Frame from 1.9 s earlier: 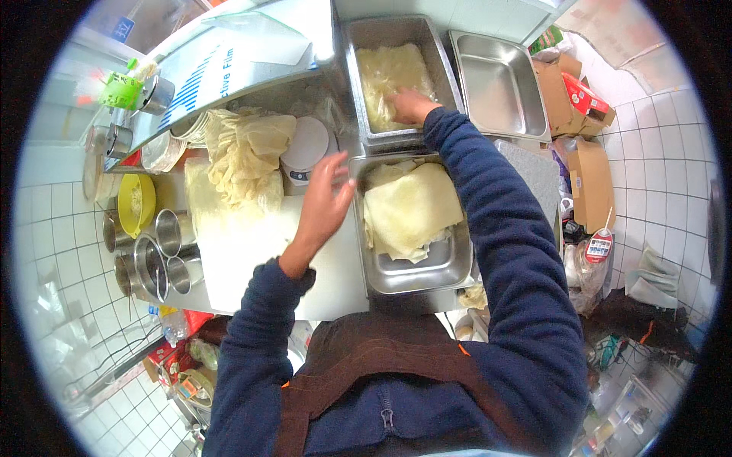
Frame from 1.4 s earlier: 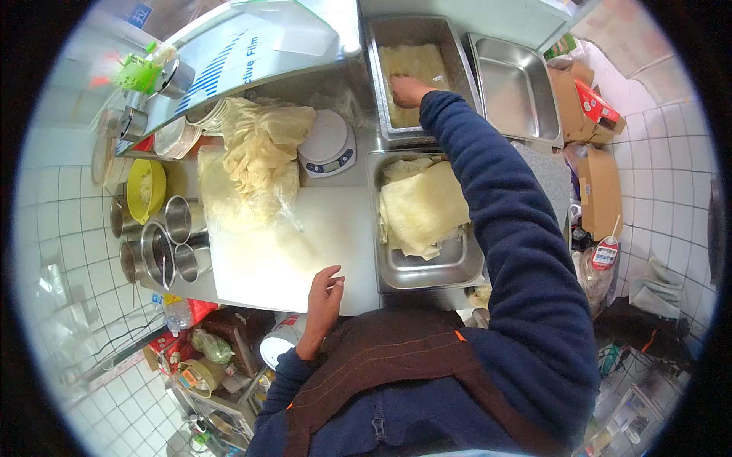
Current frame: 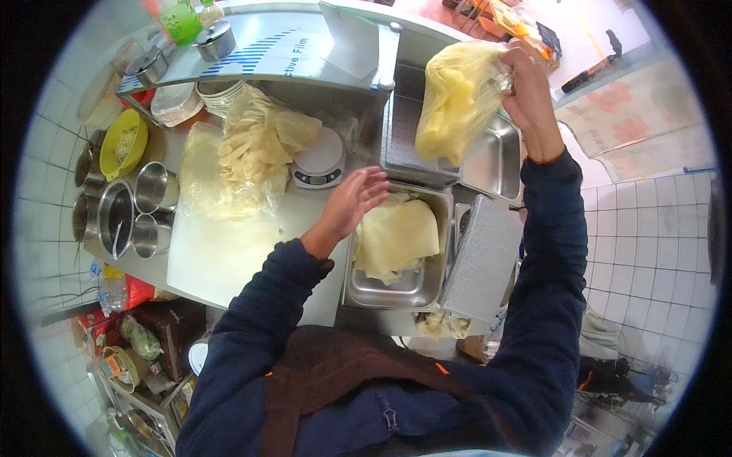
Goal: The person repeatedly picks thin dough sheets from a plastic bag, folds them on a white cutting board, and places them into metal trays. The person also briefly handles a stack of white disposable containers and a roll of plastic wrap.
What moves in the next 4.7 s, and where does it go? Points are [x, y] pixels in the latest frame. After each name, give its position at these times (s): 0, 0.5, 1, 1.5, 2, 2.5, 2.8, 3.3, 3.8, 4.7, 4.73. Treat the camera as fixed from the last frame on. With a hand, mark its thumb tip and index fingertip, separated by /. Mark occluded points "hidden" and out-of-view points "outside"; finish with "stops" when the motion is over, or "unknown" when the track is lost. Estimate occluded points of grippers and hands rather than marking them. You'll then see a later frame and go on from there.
clear plastic bag of folded dough sheets: [455, 101] [324, 248] [252, 277] [280, 271] [324, 241] [433, 119] [413, 139] [399, 145] [416, 132] stops
thin pale yellow dough sheet: [398, 236] [398, 236] [398, 236] [398, 236] [398, 236] [398, 236] [398, 236] [398, 236] [398, 236] [408, 242] [412, 243]
left hand: [362, 171]/[378, 171] [306, 218]/[341, 222] [233, 241]/[262, 241] [257, 263]/[267, 258] [295, 251]/[302, 215] [429, 100]/[431, 89] [413, 129]/[407, 98] [379, 201]/[386, 179] [333, 276]/[336, 258] [331, 291]/[338, 279] [332, 291]/[339, 278]
right hand: [499, 53]/[501, 57] [377, 176]/[382, 176] [280, 259]/[275, 236] [298, 254]/[291, 256] [356, 246]/[351, 224] [468, 103]/[457, 98] [422, 118]/[435, 102] [382, 118]/[390, 97] [414, 217]/[417, 197] [454, 218]/[450, 202] [459, 217]/[454, 201]

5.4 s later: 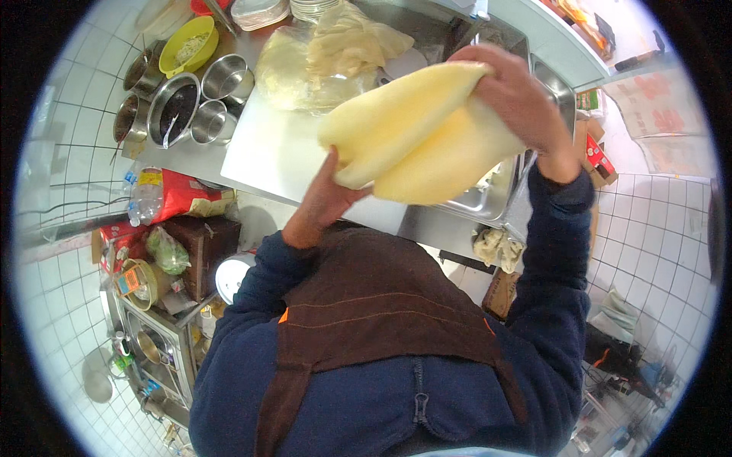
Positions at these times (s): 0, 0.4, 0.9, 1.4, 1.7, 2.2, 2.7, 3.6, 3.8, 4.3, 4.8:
thin pale yellow dough sheet: [417, 131] [330, 157] [338, 158] [318, 145] [309, 142] [311, 151] [312, 158] [321, 158] [325, 153] [328, 141] [307, 143]
thin pale yellow dough sheet: hidden hidden hidden [393, 138] [436, 134] [503, 105] [370, 140] [371, 144] [369, 142] [378, 130] [399, 142]
thin pale yellow dough sheet: hidden hidden hidden hidden hidden hidden hidden hidden hidden [356, 138] [374, 147]
left hand: [334, 150]/[362, 146] [293, 151]/[297, 151] [309, 160]/[314, 152] [278, 127]/[287, 120] [247, 123]/[259, 117] [240, 152]/[246, 146] [297, 150]/[299, 142] [313, 164]/[308, 157] [316, 158]/[318, 154] [256, 118]/[264, 112] [249, 126]/[252, 120]
right hand: [470, 81]/[456, 73] [351, 151]/[356, 135] [328, 154]/[325, 151] [423, 108]/[411, 101] [509, 111]/[496, 101] [569, 63]/[551, 47] [327, 137]/[318, 129] [314, 168]/[329, 161] [320, 161]/[330, 156] [410, 119]/[394, 111] [457, 117]/[442, 108]

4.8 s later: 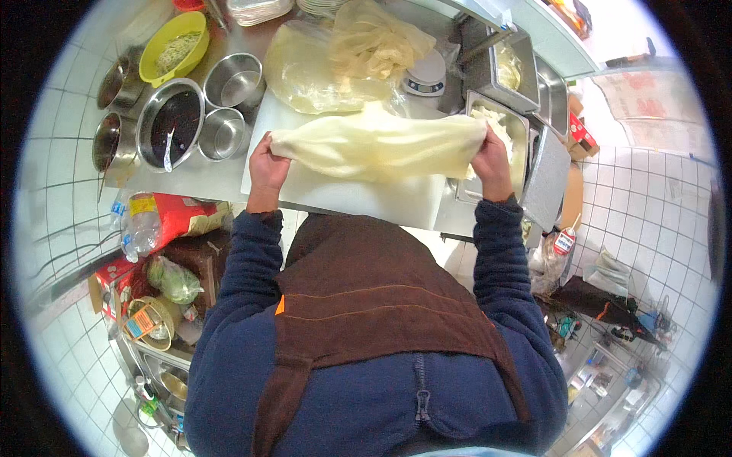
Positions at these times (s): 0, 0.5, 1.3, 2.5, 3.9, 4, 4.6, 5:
clear plastic bag of folded dough sheets: [507, 66] [507, 66] [507, 66] [507, 66] [481, 71] [481, 71] [488, 69] [487, 70]
thin pale yellow dough sheet: [337, 149] [326, 140] [341, 148] [328, 148] [362, 161] stops
thin pale yellow dough sheet: [429, 143] [498, 134] [569, 148] [482, 157] stops
thin pale yellow dough sheet: [412, 151] [475, 141] [562, 153] [484, 161] stops
left hand: [267, 135]/[270, 128] [241, 144]/[240, 136] [262, 155]/[264, 146] [284, 155]/[286, 131] [338, 178]/[331, 169] [334, 179]/[328, 170] [330, 189]/[324, 178] [331, 189]/[325, 178]
right hand: [489, 122]/[476, 113] [600, 127]/[587, 110] [653, 154]/[647, 140] [388, 151]/[389, 150] [481, 40]/[486, 42] [482, 40]/[488, 43] [478, 52]/[491, 47] [487, 50]/[489, 56]

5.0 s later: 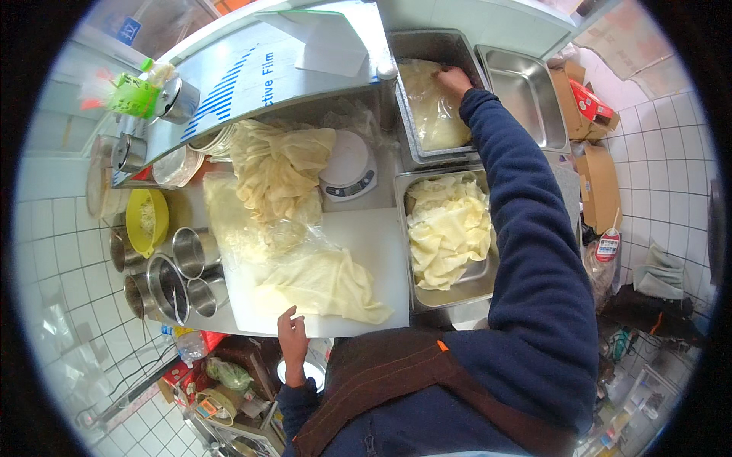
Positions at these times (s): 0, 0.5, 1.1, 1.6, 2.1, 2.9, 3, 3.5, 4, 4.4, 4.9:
clear plastic bag of folded dough sheets: [435, 105] [435, 105] [431, 138] stops
thin pale yellow dough sheet: [323, 286] [323, 286] [323, 286] [318, 283] [315, 287] [243, 371] [256, 370] [305, 331] [296, 342] [273, 352] [280, 336]
left hand: [300, 320]/[295, 309] [299, 319]/[294, 308] [287, 318]/[282, 306] [270, 276]/[261, 274] [279, 281]/[274, 272] [193, 305]/[189, 303] [210, 315]/[206, 313] [267, 335]/[269, 331] [269, 332]/[270, 329] [257, 294]/[258, 290] [267, 292]/[264, 286]
right hand: [429, 73]/[438, 77] [453, 107]/[457, 104] [449, 111]/[446, 104] [348, 260]/[350, 239] [349, 283]/[356, 272] [390, 310]/[383, 302] [389, 318]/[383, 314] [383, 335]/[383, 334] [383, 342]/[384, 337] [378, 291]/[384, 290] [378, 297]/[385, 292]

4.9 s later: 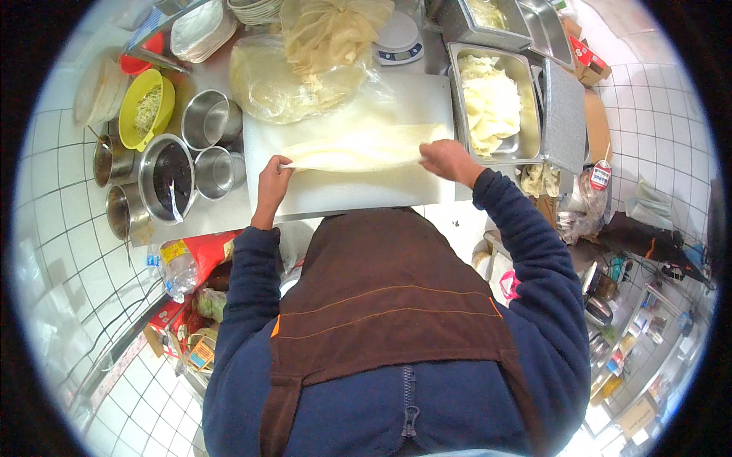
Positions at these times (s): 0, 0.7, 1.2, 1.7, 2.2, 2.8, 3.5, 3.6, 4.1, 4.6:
thin pale yellow dough sheet: [492, 109] [492, 109] [492, 109] [495, 107] [497, 114] [565, 119] [380, 146] [370, 139] [368, 119] [363, 107]
left hand: [292, 167]/[288, 163] [295, 164]/[284, 149] [294, 164]/[283, 151] [291, 168]/[277, 151] [303, 158]/[296, 140] [438, 121]/[434, 85] [330, 145]/[326, 137] [318, 139]/[310, 130] [290, 148]/[284, 140] [259, 112]/[262, 103]
right hand: [423, 162]/[430, 156] [422, 159]/[427, 145] [433, 129]/[431, 124] [476, 111]/[481, 105] [523, 98]/[517, 98] [613, 86]/[597, 60] [440, 145]/[424, 118] [441, 136]/[426, 118] [457, 96]/[445, 89] [473, 84]/[460, 75]

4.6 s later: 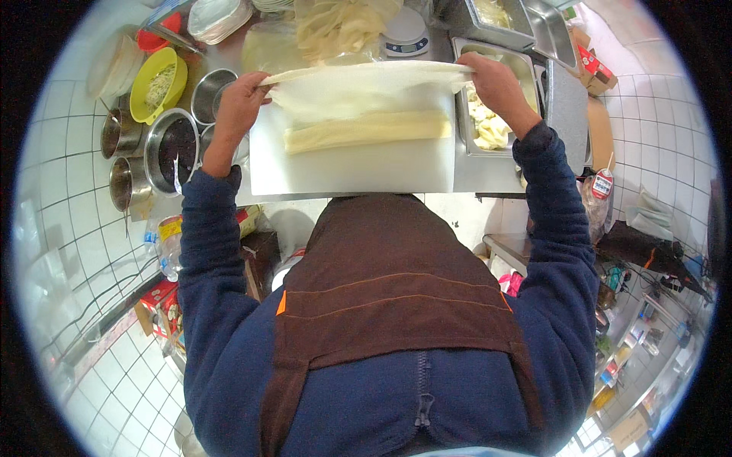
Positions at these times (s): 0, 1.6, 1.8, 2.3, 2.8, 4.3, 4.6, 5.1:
thin pale yellow dough sheet: [366, 131] [366, 131] [366, 131] [357, 129] [347, 138] [357, 137] stops
thin pale yellow dough sheet: [366, 87] [364, 126] [361, 128] [357, 128] [342, 134] [359, 134] stops
gray rectangular foam lid: [567, 117] [567, 117] [567, 117] [567, 117] [567, 117] [569, 121] [564, 82] [492, 111]
left hand: [267, 88]/[271, 81] [300, 143]/[298, 135] [299, 142]/[286, 134] [306, 140]/[288, 139] [279, 156]/[270, 153] [361, 157]/[360, 138] [362, 159]/[361, 142] [363, 162]/[362, 145]
right hand: [474, 74]/[461, 65] [436, 125]/[430, 124] [435, 125]/[433, 124] [415, 129]/[424, 112] [401, 131]/[403, 116] [580, 165]/[579, 165] [589, 143]/[585, 136] [523, 162]/[520, 159]

